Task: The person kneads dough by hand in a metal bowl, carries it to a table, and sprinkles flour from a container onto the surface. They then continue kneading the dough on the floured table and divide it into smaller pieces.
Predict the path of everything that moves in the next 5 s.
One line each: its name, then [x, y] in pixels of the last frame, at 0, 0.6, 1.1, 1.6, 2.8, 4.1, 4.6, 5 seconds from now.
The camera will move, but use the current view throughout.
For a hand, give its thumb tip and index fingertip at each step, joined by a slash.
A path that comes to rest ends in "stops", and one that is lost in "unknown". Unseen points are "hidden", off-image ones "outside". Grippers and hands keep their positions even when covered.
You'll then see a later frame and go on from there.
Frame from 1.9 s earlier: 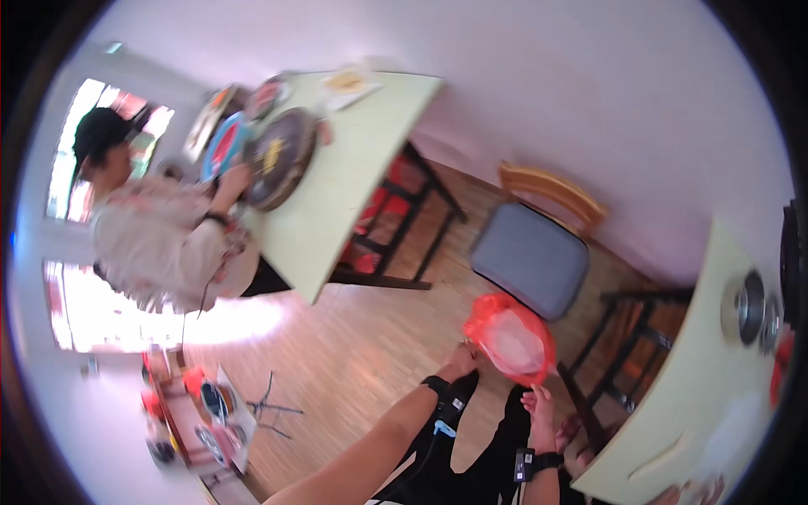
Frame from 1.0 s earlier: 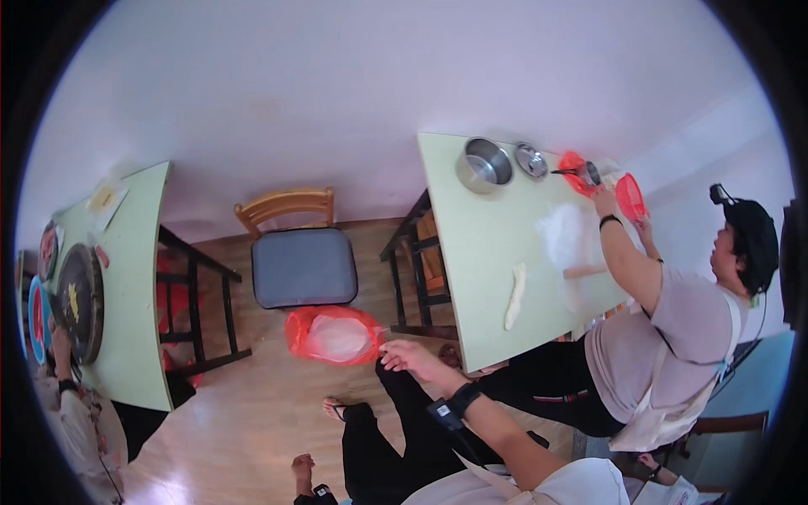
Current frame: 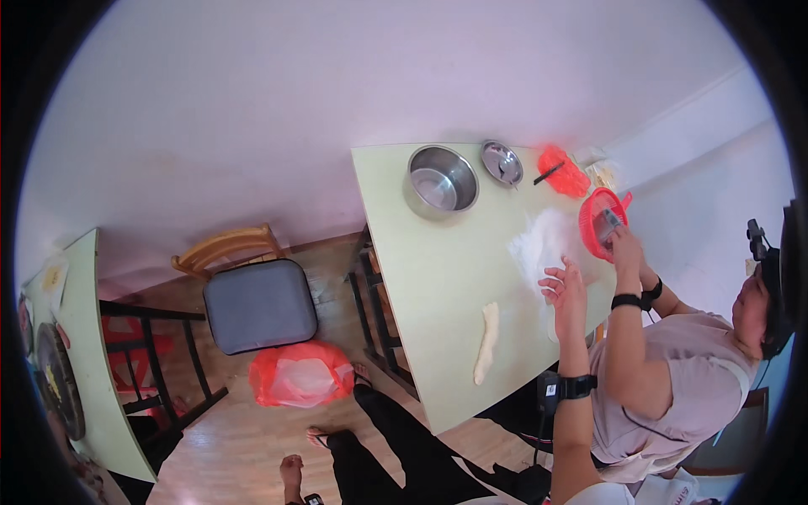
small steel cup: [606, 227] [531, 363] [429, 470] outside hidden hidden [283, 385] [298, 383]
left hand: [296, 458]/[297, 457] [286, 448]/[283, 446] [266, 458]/[262, 453] [277, 492]/[273, 489] outside outside outside outside
right hand: [571, 266]/[562, 259] [574, 335]/[579, 325] [513, 395]/[518, 393] [302, 480]/[298, 476] [329, 386]/[334, 382] [318, 379]/[322, 381] [322, 369]/[324, 368] [334, 371]/[333, 367]

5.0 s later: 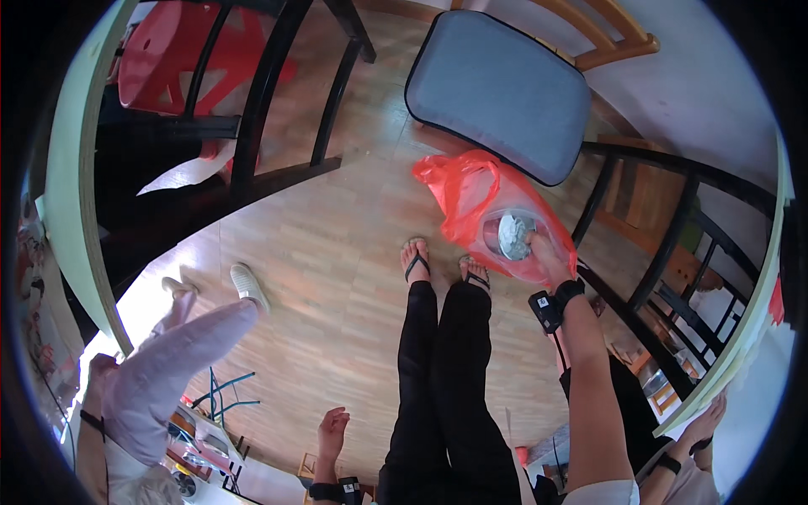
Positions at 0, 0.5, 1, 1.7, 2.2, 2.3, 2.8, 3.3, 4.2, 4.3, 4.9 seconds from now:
small steel cup: [510, 235] hidden hidden [521, 251] [512, 247] [522, 247] [510, 311] [342, 375] [139, 377] [127, 368] [81, 307]
left hand: [343, 419]/[341, 412] [354, 430]/[353, 424] [353, 437]/[352, 430] [349, 423]/[347, 415] [373, 429]/[371, 423] [380, 424]/[378, 418] [378, 442]/[376, 434] [367, 475]/[370, 471] [119, 403]/[110, 393] [113, 395]/[105, 384] [65, 325]/[59, 312]
right hand: [522, 238]/[518, 230] [512, 226]/[510, 226] [479, 237]/[479, 240] [530, 258]/[527, 242] [529, 257]/[523, 239] [536, 259]/[530, 238] [530, 329]/[524, 284] [358, 392]/[337, 349] [137, 382]/[133, 364] [127, 375]/[123, 358] [78, 312]/[79, 294]

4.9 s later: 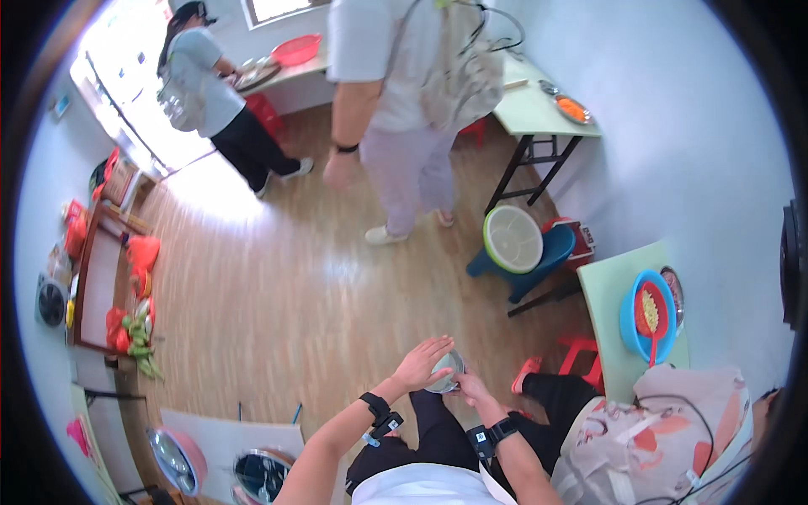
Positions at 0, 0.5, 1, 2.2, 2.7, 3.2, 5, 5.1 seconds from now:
small steel cup: [446, 371] [501, 251] [522, 184] [527, 129] [523, 122] [529, 126] [517, 100] [517, 99]
left hand: [449, 373]/[454, 345] [511, 234]/[520, 218] [531, 163]/[541, 155] [537, 107]/[544, 108] [507, 102]/[506, 96] [516, 92]/[512, 88] [505, 102]/[508, 106] [504, 102]/[507, 104]
right hand: [452, 381]/[452, 358] [505, 256]/[510, 244] [523, 186]/[528, 185] [528, 127]/[534, 134] [526, 123]/[533, 130] [532, 125]/[539, 135] [518, 91]/[531, 96] [517, 90]/[531, 95]

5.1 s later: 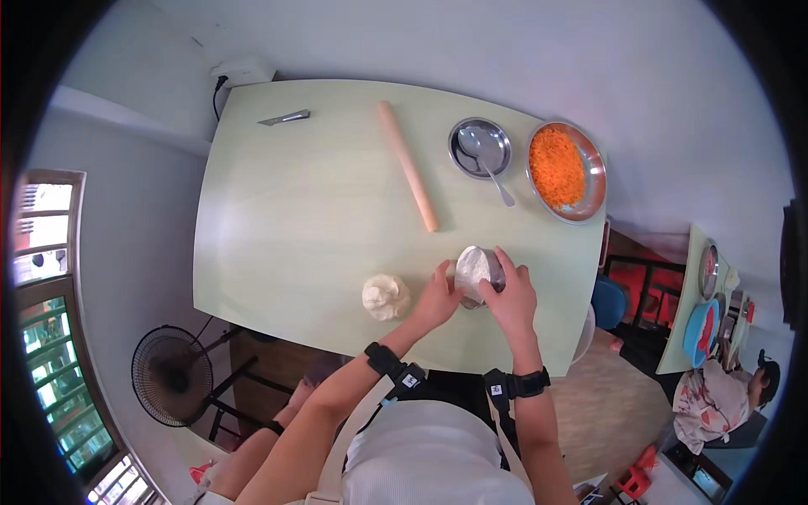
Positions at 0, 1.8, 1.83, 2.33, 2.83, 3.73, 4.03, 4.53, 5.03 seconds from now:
small steel cup: [480, 274] [485, 281] [482, 279] [491, 282] [491, 284] [501, 304] [507, 305] [511, 300] [507, 311]
left hand: [462, 293]/[448, 265] [472, 289]/[474, 276] [469, 288]/[473, 276] [466, 295]/[476, 285] [472, 309]/[483, 302] [483, 322]/[494, 318] [488, 320]/[499, 315] [492, 321]/[502, 313] [498, 343]/[501, 340]
right hand: [484, 285]/[501, 250] [459, 283]/[506, 271] [457, 283]/[504, 272] [460, 285]/[511, 279] [464, 289]/[513, 279] [482, 308]/[527, 302] [488, 307]/[531, 303] [495, 306]/[534, 300] [511, 335]/[527, 325]

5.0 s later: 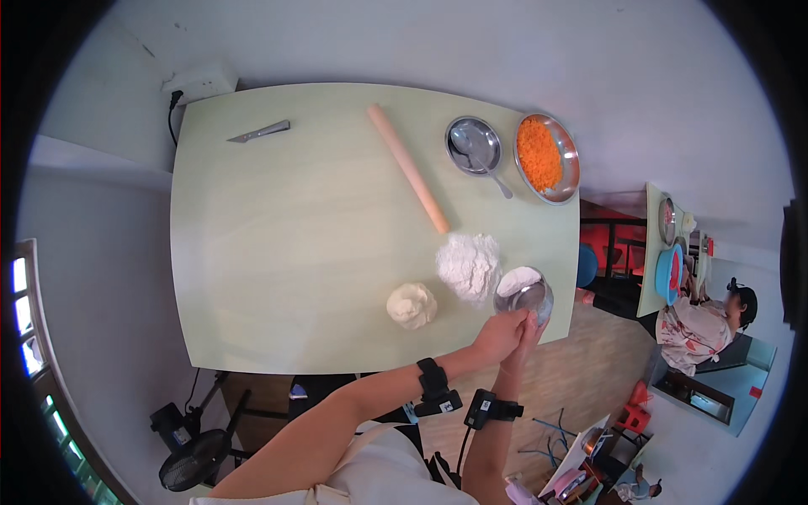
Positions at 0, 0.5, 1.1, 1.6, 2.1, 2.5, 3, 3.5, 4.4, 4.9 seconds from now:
small steel cup: [523, 294] [513, 328] [522, 320] [513, 300] [522, 296] [540, 331] [555, 369] [545, 376] [532, 385] [521, 417]
left hand: [523, 324]/[523, 321] [508, 369]/[515, 359] [499, 354]/[512, 345] [495, 347]/[503, 334] [494, 344]/[501, 330] [524, 379]/[534, 368] [544, 403]/[547, 398] [553, 417]/[556, 413] [529, 421]/[532, 417] [508, 441]/[512, 437]
right hand: [532, 314]/[539, 302] [517, 357]/[516, 346] [529, 336]/[518, 317] [526, 306]/[509, 286] [534, 314]/[524, 291] [540, 350]/[533, 327] [539, 364]/[535, 344] [527, 361]/[521, 341] [513, 358]/[509, 336] [518, 396]/[517, 378]

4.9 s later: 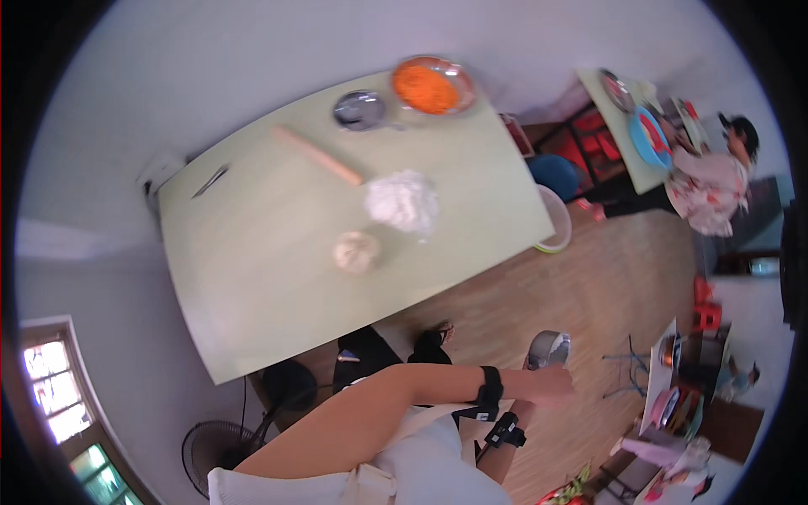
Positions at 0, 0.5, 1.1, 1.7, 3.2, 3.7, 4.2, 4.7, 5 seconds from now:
small steel cup: [548, 351] [579, 343] [627, 341] [678, 294] [642, 169] hidden hidden hidden hidden
left hand: [553, 386]/[554, 379] [593, 335]/[596, 329] [658, 273]/[652, 273] [685, 254]/[682, 255] [663, 181]/[661, 183] [666, 184]/[663, 187] [671, 257]/[667, 261] [659, 310]/[654, 313] [644, 354]/[639, 356]
right hand: [531, 327]/[526, 310] [580, 358]/[581, 346] [629, 351]/[628, 348] [682, 302]/[679, 298] [644, 167]/[643, 172] [650, 167]/[649, 168] [654, 176]/[655, 178] [642, 207]/[642, 209] [613, 213]/[612, 217]

